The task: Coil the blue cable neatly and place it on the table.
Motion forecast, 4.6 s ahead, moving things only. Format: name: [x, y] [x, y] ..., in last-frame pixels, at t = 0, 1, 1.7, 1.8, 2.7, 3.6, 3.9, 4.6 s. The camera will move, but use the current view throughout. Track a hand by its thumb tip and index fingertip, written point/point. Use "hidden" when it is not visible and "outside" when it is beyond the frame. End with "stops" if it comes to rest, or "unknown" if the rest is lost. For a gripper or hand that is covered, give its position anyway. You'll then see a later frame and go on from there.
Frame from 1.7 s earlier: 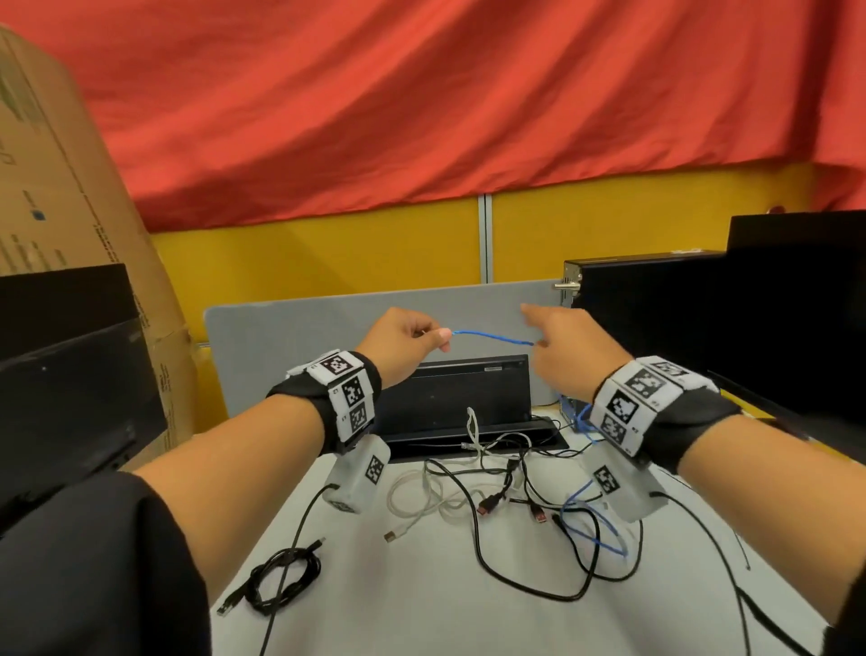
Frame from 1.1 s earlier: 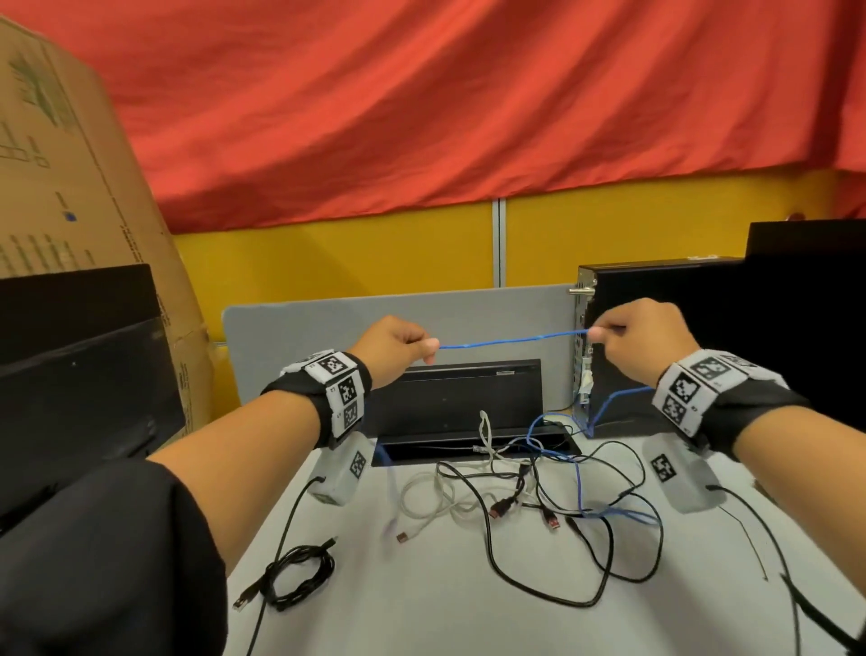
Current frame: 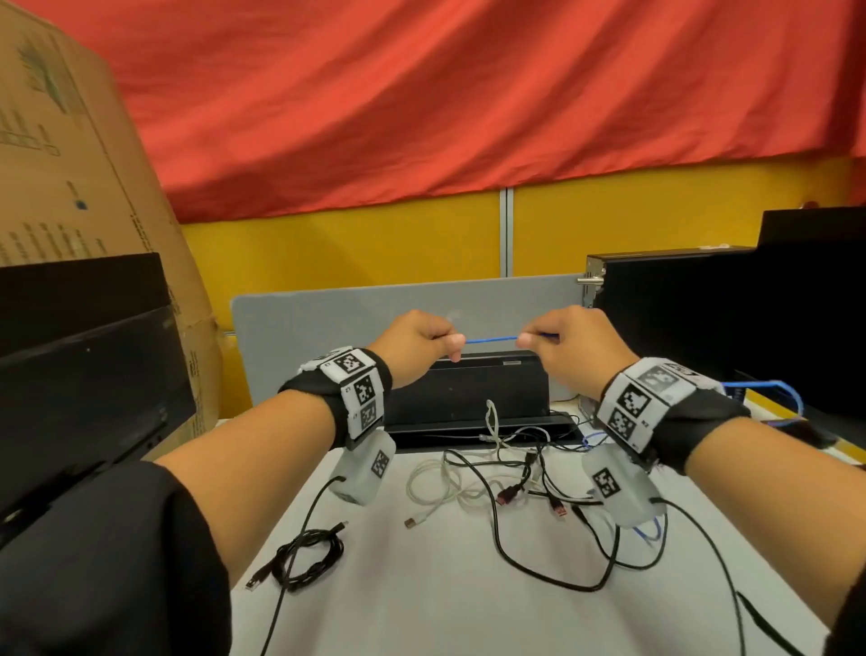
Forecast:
blue ethernet cable: [501, 339] [513, 349] [442, 416] [438, 409] [455, 388] [422, 378] [419, 410] [456, 406]
left hand: [464, 335]/[459, 360] [417, 358]/[426, 380] [416, 367]/[424, 340] [426, 375]/[437, 346] [436, 353]/[473, 363] [402, 324]/[399, 309] [413, 350]/[421, 330] [466, 383]/[491, 368]
right hand: [516, 334]/[515, 346] [564, 344]/[560, 358] [457, 436]/[471, 463] [462, 414]/[472, 441] [476, 383]/[478, 399] [451, 421]/[432, 379] [441, 424]/[449, 439] [476, 350]/[462, 353]

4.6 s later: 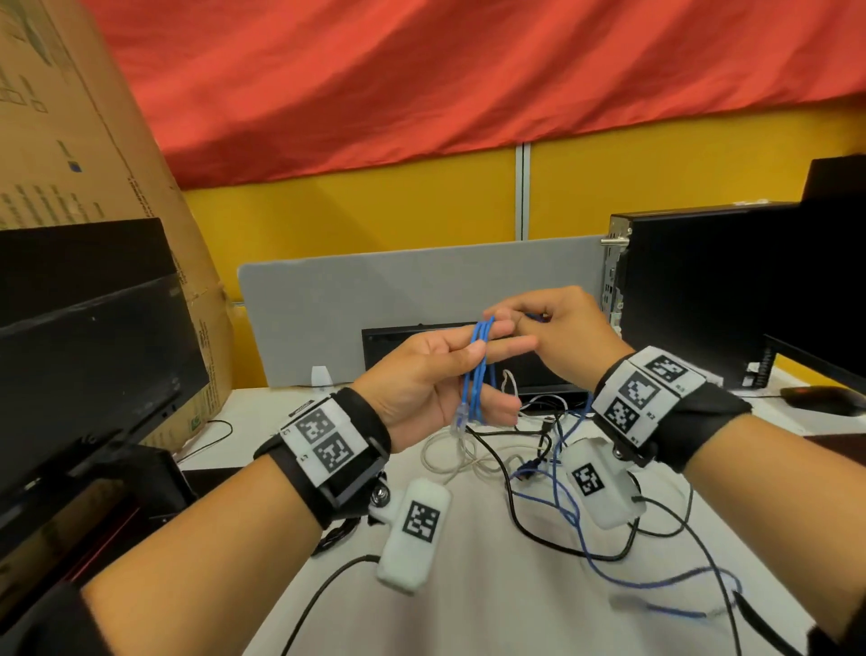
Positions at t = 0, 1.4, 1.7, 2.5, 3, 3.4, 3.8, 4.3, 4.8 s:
blue ethernet cable: [476, 372] [470, 371] [471, 371] [433, 336] [459, 351] [487, 365] [471, 371] [468, 363] [450, 342]
left hand: [488, 347]/[514, 332] [475, 370]/[489, 361] [460, 379]/[497, 378] [424, 292]/[437, 293] [471, 352]/[468, 369] [493, 379]/[508, 386] [458, 334]/[492, 347] [445, 327]/[482, 332] [424, 304]/[461, 301]
right hand: [497, 314]/[482, 317] [486, 375]/[488, 388] [487, 354]/[495, 356] [476, 398]/[465, 402] [494, 367]/[474, 376] [526, 361]/[502, 347] [544, 370]/[512, 349] [501, 392]/[477, 403] [520, 351]/[500, 365]

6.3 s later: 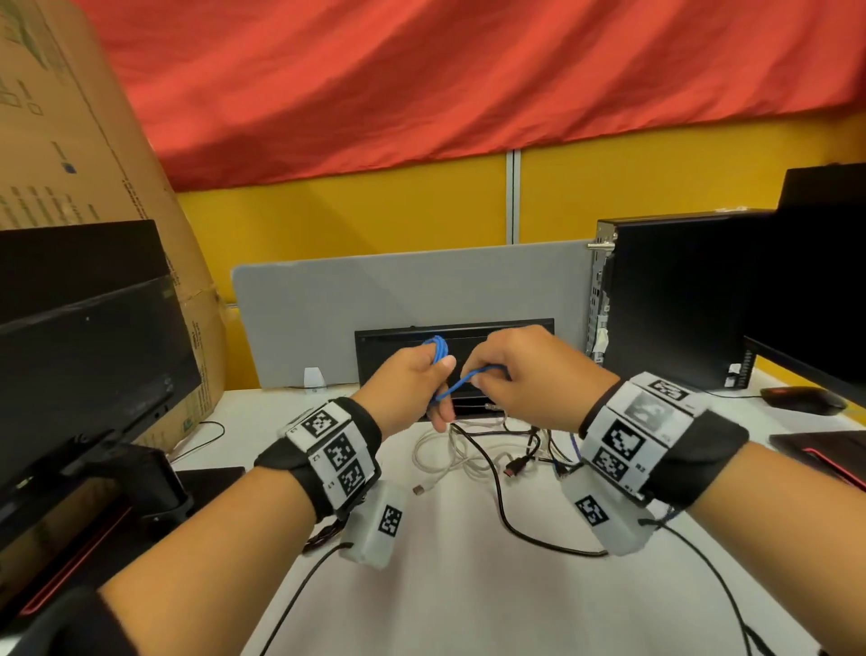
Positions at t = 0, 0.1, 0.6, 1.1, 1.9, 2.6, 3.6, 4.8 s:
blue ethernet cable: [444, 369] [459, 371] [478, 412] [470, 420] [463, 412] [464, 394] [425, 371] [462, 366]
left hand: [447, 356]/[451, 379] [455, 358]/[462, 387] [457, 365]/[471, 400] [453, 368]/[454, 399] [455, 360]/[455, 380] [463, 327]/[458, 361] [408, 324]/[413, 354] [430, 316]/[448, 348]
right hand: [481, 370]/[467, 387] [475, 364]/[462, 372] [485, 352]/[466, 314] [471, 392]/[443, 351] [450, 391]/[451, 373] [473, 356]/[466, 373] [501, 324]/[493, 334] [463, 362]/[450, 364]

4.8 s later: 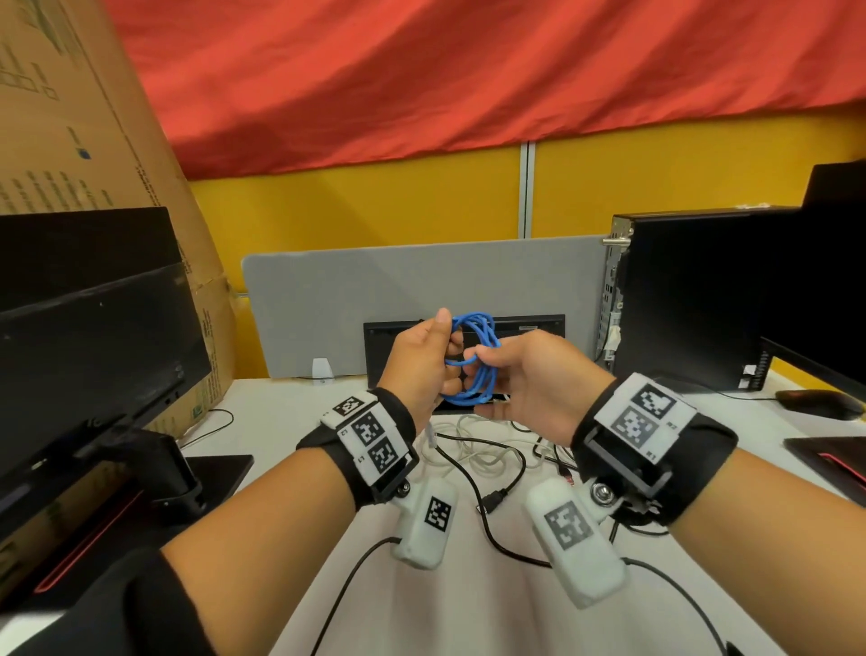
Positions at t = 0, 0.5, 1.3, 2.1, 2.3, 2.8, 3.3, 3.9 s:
blue ethernet cable: [474, 360] [475, 357] [435, 360] [456, 338] [452, 340] [477, 348] [466, 349] [467, 349]
left hand: [441, 309]/[459, 341] [441, 307]/[454, 340] [396, 319]/[417, 338] [407, 313]/[433, 331] [410, 316]/[440, 332] [431, 309]/[456, 333] [428, 309]/[455, 334] [445, 320]/[468, 324]
right hand: [474, 356]/[462, 358] [470, 360]/[499, 380] [489, 363]/[467, 367] [474, 347]/[459, 345] [472, 341]/[453, 337] [486, 357]/[474, 327] [475, 368]/[462, 368] [476, 358]/[480, 371]

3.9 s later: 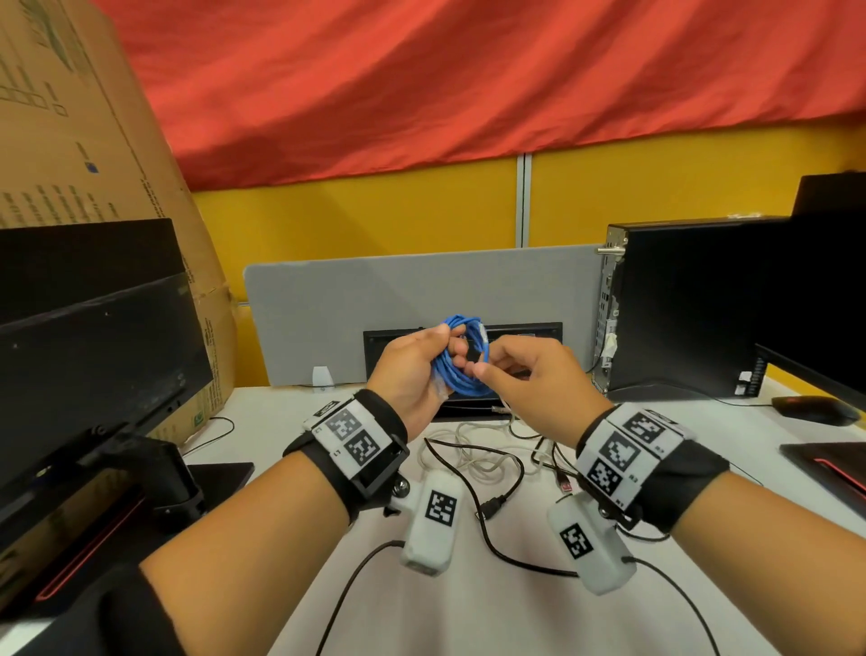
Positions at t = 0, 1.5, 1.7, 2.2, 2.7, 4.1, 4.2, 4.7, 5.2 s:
blue ethernet cable: [464, 357] [488, 405] [491, 404] [483, 389] [475, 388] [427, 397] [413, 400] [361, 421] [335, 450]
left hand: [442, 329]/[465, 332] [466, 320]/[491, 360] [474, 337]/[498, 359] [468, 342]/[480, 360] [464, 344]/[467, 363] [417, 352]/[411, 368] [402, 353]/[397, 370] [353, 376]/[355, 392] [343, 384]/[335, 414]
right hand: [473, 366]/[477, 378] [467, 346]/[473, 352] [478, 341]/[487, 339] [501, 367]/[481, 342] [482, 378]/[487, 367] [453, 383]/[438, 389] [443, 395]/[429, 399] [382, 427]/[393, 393] [347, 450]/[351, 453]

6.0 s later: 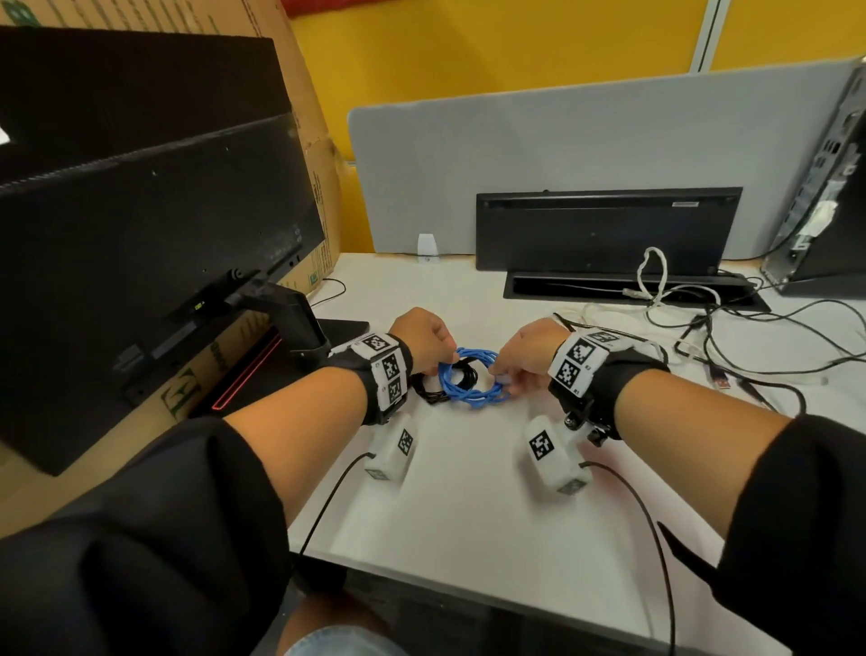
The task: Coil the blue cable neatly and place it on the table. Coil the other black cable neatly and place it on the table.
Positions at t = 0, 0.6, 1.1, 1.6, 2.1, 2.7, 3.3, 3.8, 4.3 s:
thick black cable: [765, 395] [622, 403] [678, 454] [707, 462] [747, 238] [823, 104] [862, 99] [765, 132] [759, 185]
left hand: [457, 357]/[452, 355] [517, 312]/[506, 326] [617, 317]/[585, 283] [647, 416]/[651, 408] [730, 224]/[709, 245] [648, 129]/[628, 169] [567, 160]/[555, 189] [695, 131]/[676, 172] [694, 202]/[685, 238]
right hand: [494, 373]/[500, 367] [585, 315]/[589, 327] [704, 414]/[711, 406] [751, 440]/[752, 445] [747, 224]/[750, 263] outside outside [777, 157]/[765, 112] [794, 172]/[788, 179]

